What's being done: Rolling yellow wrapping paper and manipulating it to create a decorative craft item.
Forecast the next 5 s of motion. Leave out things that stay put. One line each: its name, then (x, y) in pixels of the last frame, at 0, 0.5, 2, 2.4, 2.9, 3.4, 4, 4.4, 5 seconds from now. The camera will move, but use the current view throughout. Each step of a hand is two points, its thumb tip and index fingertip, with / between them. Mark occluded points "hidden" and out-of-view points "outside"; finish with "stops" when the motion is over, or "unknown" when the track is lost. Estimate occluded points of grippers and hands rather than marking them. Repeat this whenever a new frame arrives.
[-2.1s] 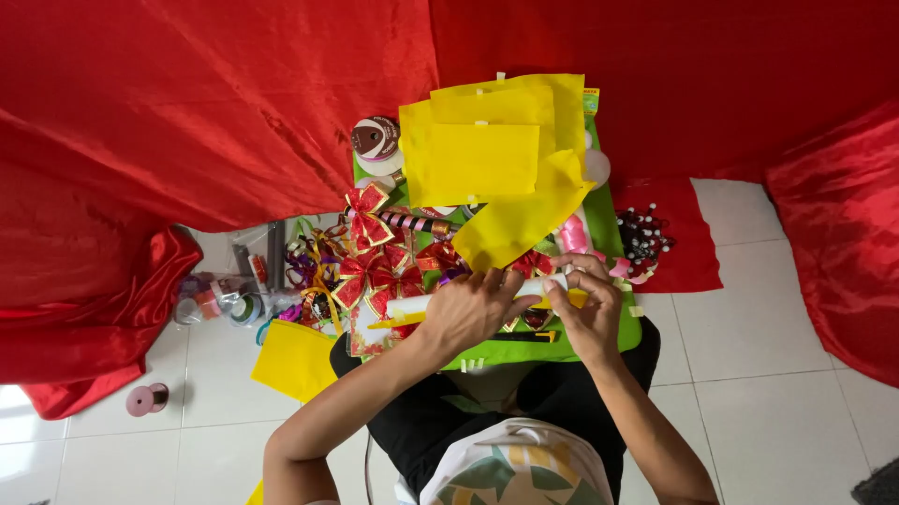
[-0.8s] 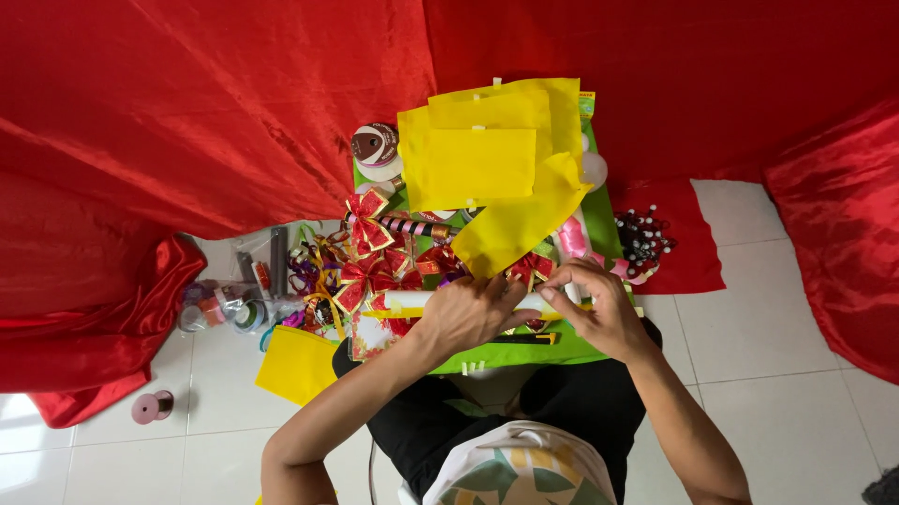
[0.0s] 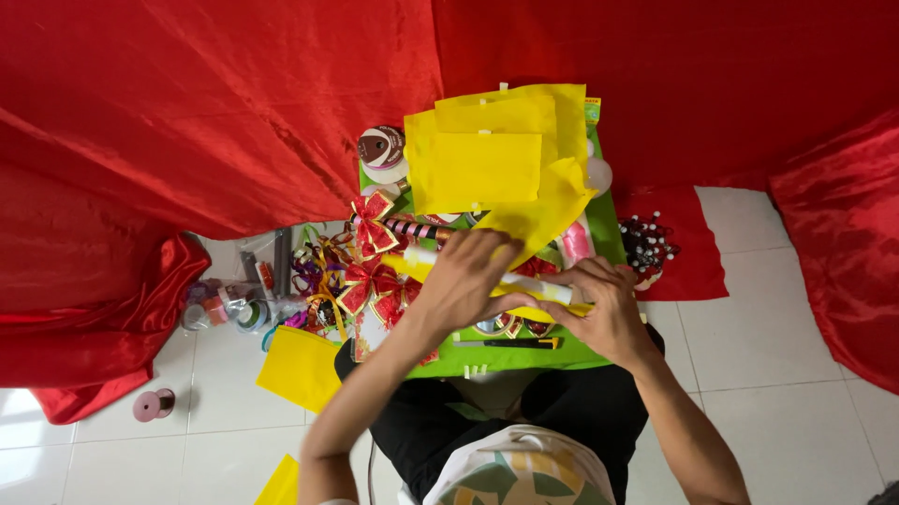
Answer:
white tube: (489, 275) (492, 248) (420, 274) (394, 281) (433, 265) (454, 278) (456, 286) stops
yellow wrapping sheet: (489, 290) (505, 242) (467, 282) (436, 287) (462, 268) (470, 266) (471, 272) (471, 277) (472, 282)
left hand: (540, 306)/(523, 249) (489, 270)/(477, 236) (420, 261)/(426, 237) (398, 274)/(404, 247) (447, 264)/(428, 223) (455, 279)/(437, 254) (461, 288)/(458, 277) (466, 279)/(463, 270) (459, 280)/(454, 268)
right hand: (542, 307)/(546, 283) (540, 304)/(554, 283) (519, 265)/(511, 234) (535, 253)/(526, 233) (469, 424)/(449, 362) (510, 317)/(520, 292) (524, 314)/(522, 304) (509, 324)/(518, 296) (509, 325)/(517, 293)

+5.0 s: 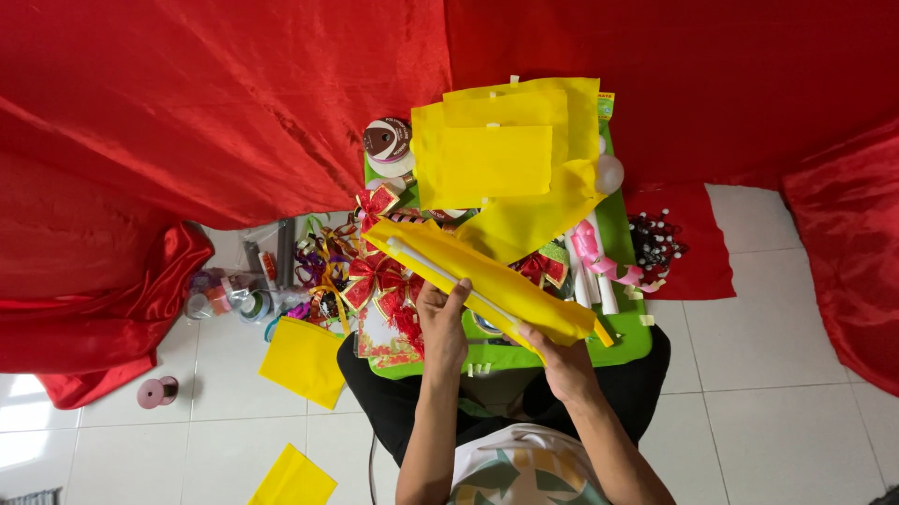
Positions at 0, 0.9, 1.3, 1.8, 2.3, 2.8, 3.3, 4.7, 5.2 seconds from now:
yellow wrapping sheet: (479, 281) (489, 284) (486, 268) (483, 276) (485, 276) (476, 278) (489, 281) (498, 291) (502, 295)
left hand: (466, 278)/(460, 265) (478, 285)/(477, 278) (487, 294)/(483, 288) (484, 285)/(479, 285) (486, 285)/(480, 288) (474, 304)/(468, 305) (485, 295)/(476, 291) (464, 311)/(448, 291) (457, 313)/(444, 293)
right hand: (515, 326)/(524, 294) (494, 312)/(500, 302) (504, 309)/(505, 296) (503, 307)/(501, 295) (506, 310)/(502, 299) (506, 310)/(506, 292) (532, 283)/(541, 271) (560, 286)/(565, 264) (564, 297)/(576, 271)

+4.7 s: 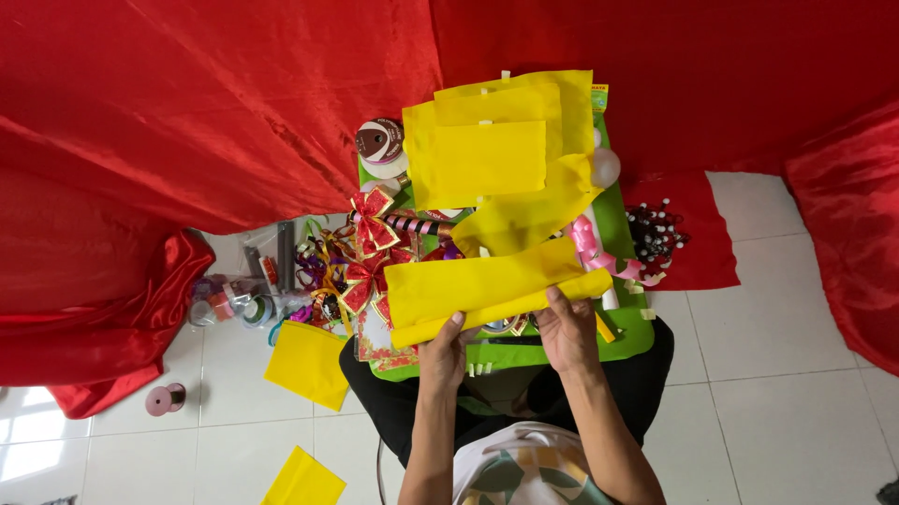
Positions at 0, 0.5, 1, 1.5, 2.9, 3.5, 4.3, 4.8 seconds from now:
yellow wrapping sheet: (494, 292) (499, 295) (505, 296) (516, 296) (518, 302) (529, 301) stops
left hand: (461, 313)/(445, 293) (455, 315)/(441, 295) (448, 316)/(436, 298) (456, 329)/(446, 323) (456, 332)/(449, 323) (475, 341)/(461, 342) (465, 327)/(456, 328) (465, 339)/(461, 336)
right hand: (556, 286)/(561, 263) (562, 295)/(573, 268) (565, 291)/(572, 265) (577, 278)/(581, 261) (550, 294)/(546, 283) (556, 294)/(556, 281) (569, 288)/(575, 269) (564, 283)/(575, 272)

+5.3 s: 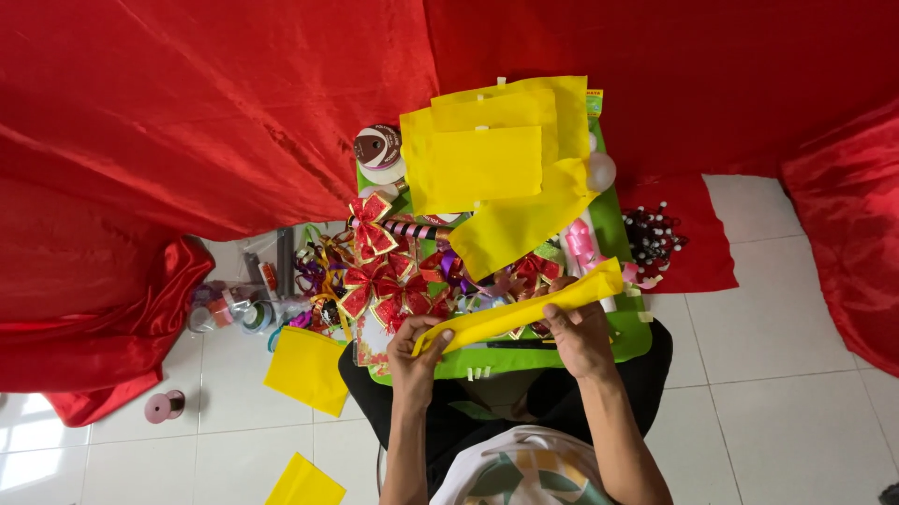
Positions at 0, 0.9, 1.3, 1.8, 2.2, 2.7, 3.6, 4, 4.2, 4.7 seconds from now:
yellow wrapping sheet: (520, 313) (525, 309) (520, 305) (517, 305) (521, 305) (514, 307) (521, 307) (503, 307) (503, 296) (461, 283)
left hand: (453, 331)/(439, 324) (509, 322)/(513, 317) (501, 314)/(507, 308) (508, 328)/(513, 313) (496, 333)/(512, 321) (493, 331)/(510, 326) (532, 321)/(530, 288) (511, 316)/(516, 290) (501, 327)/(514, 272) (471, 292)/(470, 269)
right hand: (546, 307)/(550, 288) (539, 294)/(547, 280) (522, 308)/(531, 277) (529, 305)/(540, 273) (527, 302)/(541, 271) (530, 299)/(548, 268) (541, 302)/(560, 277) (557, 310)/(567, 281) (560, 303)/(565, 285) (544, 342)/(532, 308)

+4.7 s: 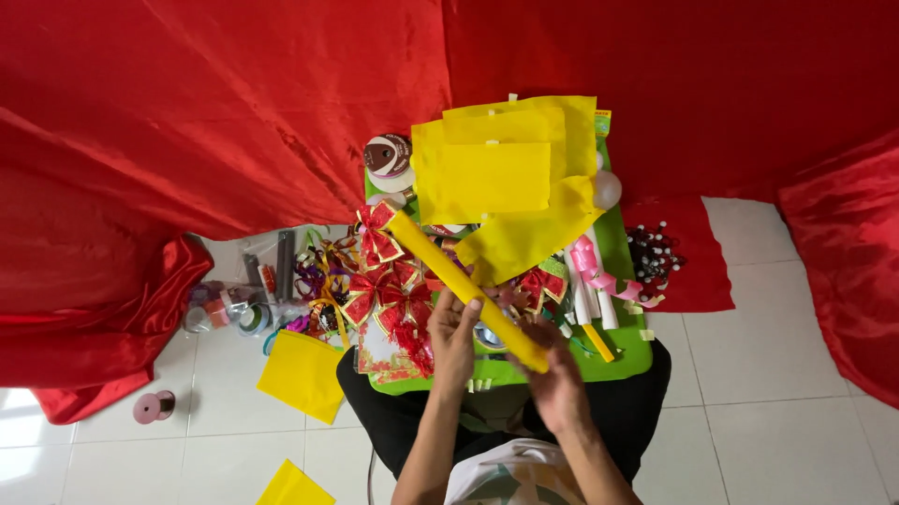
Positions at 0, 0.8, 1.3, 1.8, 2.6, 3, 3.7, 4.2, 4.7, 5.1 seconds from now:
yellow wrapping sheet: (468, 292) (525, 336) (524, 345) (530, 353) (531, 358) (529, 359) (528, 361) (532, 361) stops
left hand: (479, 301)/(478, 279) (523, 362)/(521, 331) (523, 368)/(517, 337) (528, 373)/(523, 345) (525, 378)/(522, 349) (525, 378)/(522, 348) (525, 384)/(516, 353) (529, 381)/(522, 360) stops
right hand: (548, 355)/(537, 320) (528, 347)/(563, 315) (548, 338)/(558, 321) (559, 351)/(570, 330) (568, 334)/(583, 319) (571, 348)/(569, 324) (554, 366)/(563, 337) (566, 357)/(571, 337) (569, 358)/(582, 333) (577, 358)/(575, 346)

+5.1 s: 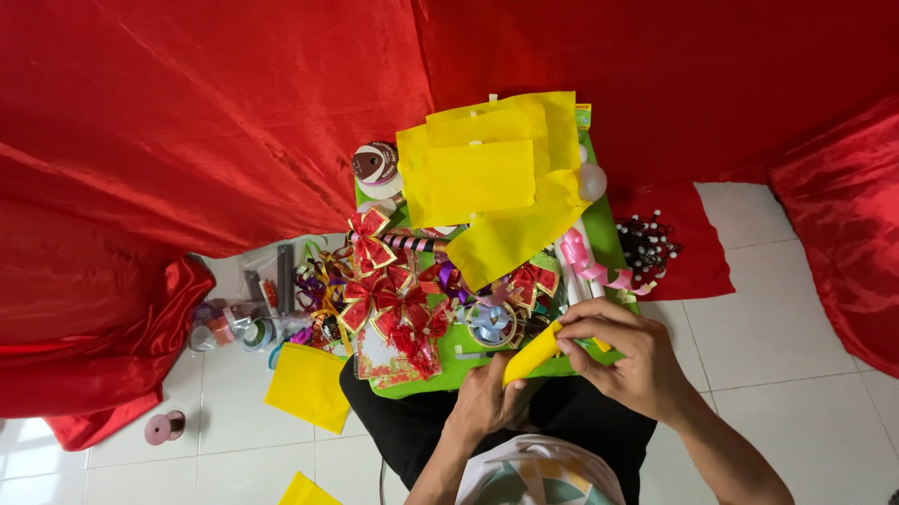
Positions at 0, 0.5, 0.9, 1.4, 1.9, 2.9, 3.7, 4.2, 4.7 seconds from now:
yellow wrapping sheet: (523, 363) (521, 379) (523, 392) (522, 398) (521, 399) (524, 399) (511, 343) (505, 336) (508, 336)
left hand: (521, 382)/(517, 360) (518, 394)/(515, 397) (515, 402)/(532, 408) (512, 405)/(527, 422) (512, 407)/(526, 423) (518, 408)/(525, 415) (512, 361)/(505, 354) (508, 353)/(502, 344) (512, 351)/(504, 348)
right hand: (561, 350)/(560, 339) (565, 363)/(558, 344) (570, 374)/(572, 350) (570, 376)/(571, 350) (566, 376)/(555, 359) (574, 380)/(568, 362) (541, 303)/(547, 285) (528, 288)/(524, 278) (528, 290)/(521, 276)

